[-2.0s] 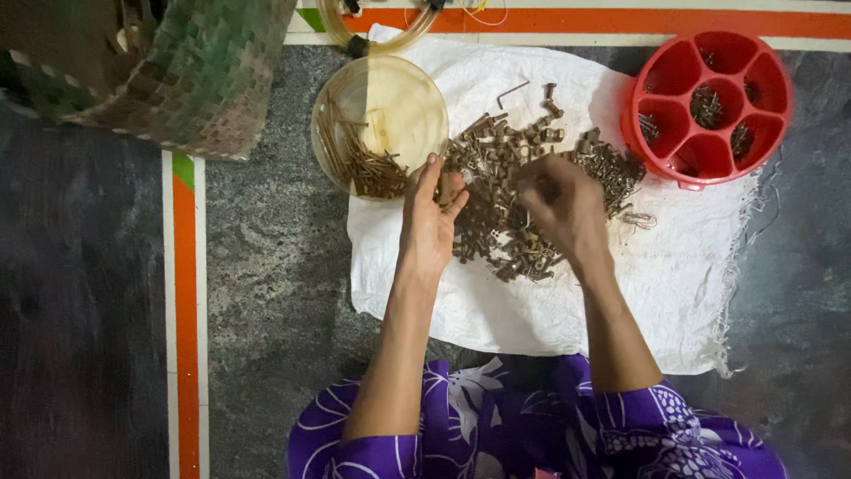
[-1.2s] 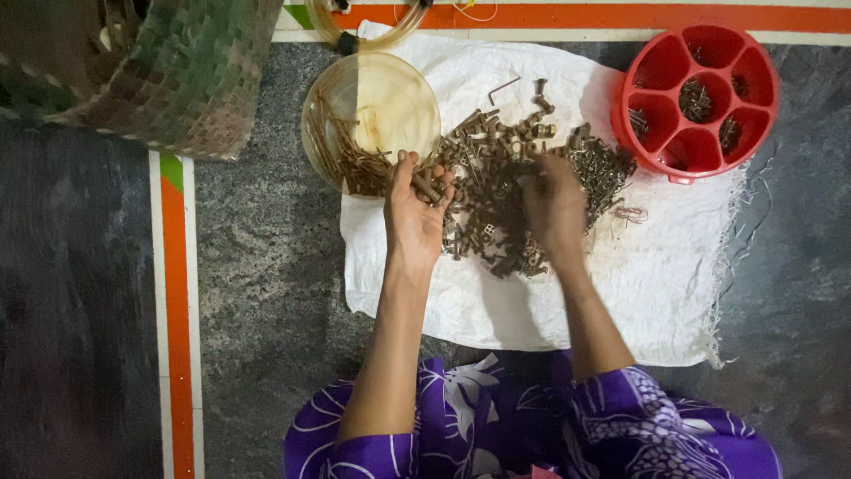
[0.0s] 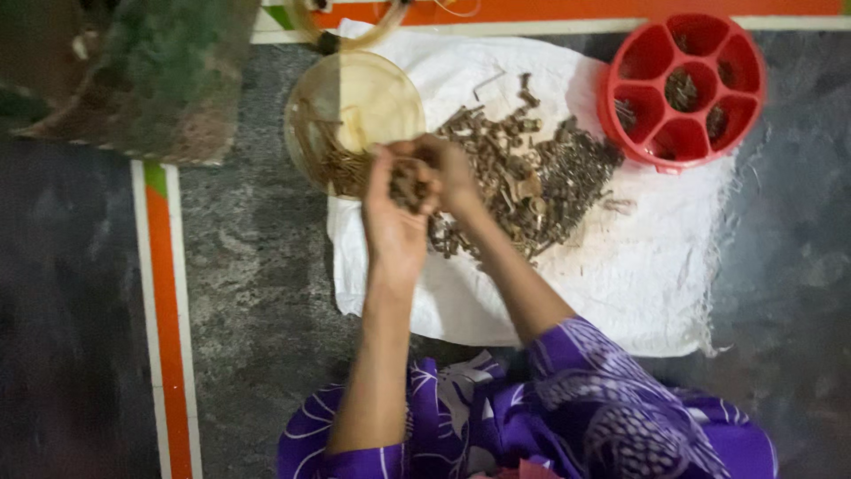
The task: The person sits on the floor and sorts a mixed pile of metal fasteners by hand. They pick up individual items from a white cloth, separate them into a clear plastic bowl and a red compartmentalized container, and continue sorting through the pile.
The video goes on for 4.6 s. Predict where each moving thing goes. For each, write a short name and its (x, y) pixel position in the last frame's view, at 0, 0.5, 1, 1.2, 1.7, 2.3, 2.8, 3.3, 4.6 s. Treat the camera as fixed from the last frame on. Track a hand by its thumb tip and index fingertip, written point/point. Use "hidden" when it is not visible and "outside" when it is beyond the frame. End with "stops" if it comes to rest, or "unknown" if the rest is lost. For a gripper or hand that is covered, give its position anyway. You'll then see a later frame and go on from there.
handful of rusty bolts: (408, 185) (383, 180) stops
handful of brass nuts and fittings: hidden hidden hidden hidden (563, 184) (564, 157) (571, 179) (578, 200) hidden
left hand: (381, 149)/(409, 152) (343, 150)/(372, 140) stops
right hand: (408, 161)/(401, 151) (492, 176)/(486, 161) (563, 184)/(562, 176) (546, 203)/(533, 183) (556, 188)/(562, 190) (561, 164)/(562, 155) (544, 207)/(541, 192) (588, 198)/(583, 201) (516, 245)/(516, 234)

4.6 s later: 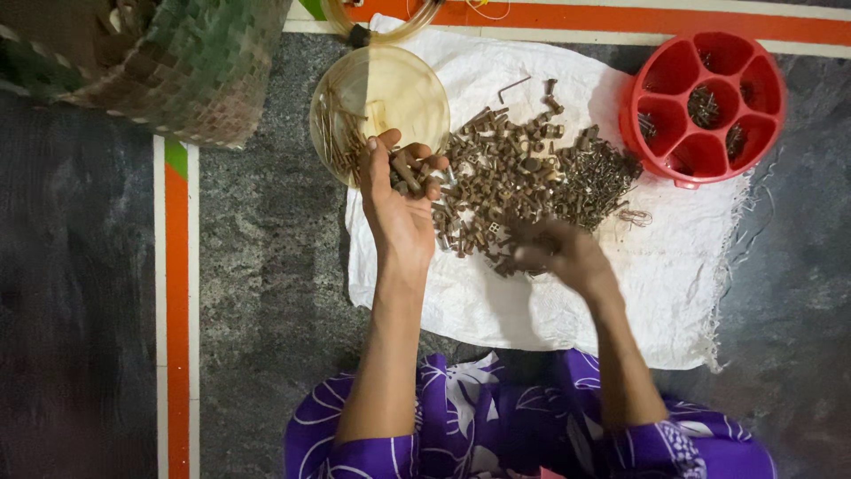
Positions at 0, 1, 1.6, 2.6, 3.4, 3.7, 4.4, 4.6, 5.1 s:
handful of brass nuts and fittings: hidden (577, 190) (554, 190) hidden hidden (595, 191) (562, 189) (554, 188) (564, 183)
right hand: (529, 249)/(529, 239) (583, 169)/(573, 172) (539, 168)/(536, 170) (558, 178)/(557, 167) (510, 172)/(512, 168) (607, 157)/(603, 174) (525, 213)/(524, 202) (546, 196)/(542, 187) (560, 172)/(558, 158)

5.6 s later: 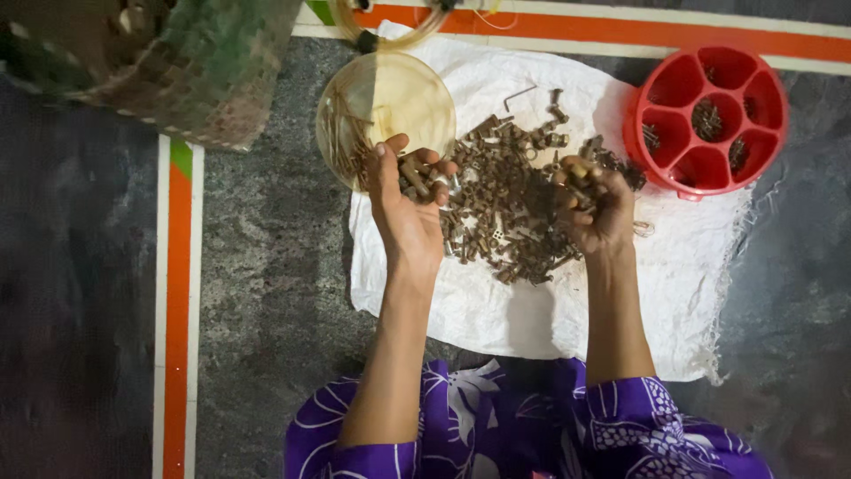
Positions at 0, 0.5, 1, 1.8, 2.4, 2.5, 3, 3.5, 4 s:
handful of rusty bolts: (418, 177) (428, 177) (417, 164) (416, 175) (414, 176) (416, 175) (417, 176) (417, 178) (391, 173)
handful of brass nuts and fittings: (580, 189) (406, 55) hidden hidden hidden hidden hidden hidden hidden
left hand: (379, 148)/(405, 140) (390, 152)/(409, 141) (379, 146)/(397, 134) (381, 153)/(398, 142) (380, 154)/(395, 142) (381, 153)/(397, 142) (379, 152)/(396, 139) (380, 153)/(396, 142) (349, 153)/(370, 137)
right hand: (595, 168)/(581, 166) outside/(379, 5) outside (531, 222)/(531, 208) (604, 200)/(606, 195) (584, 203)/(587, 200) (556, 182)/(560, 175) (503, 239)/(504, 231) (544, 187)/(544, 182)

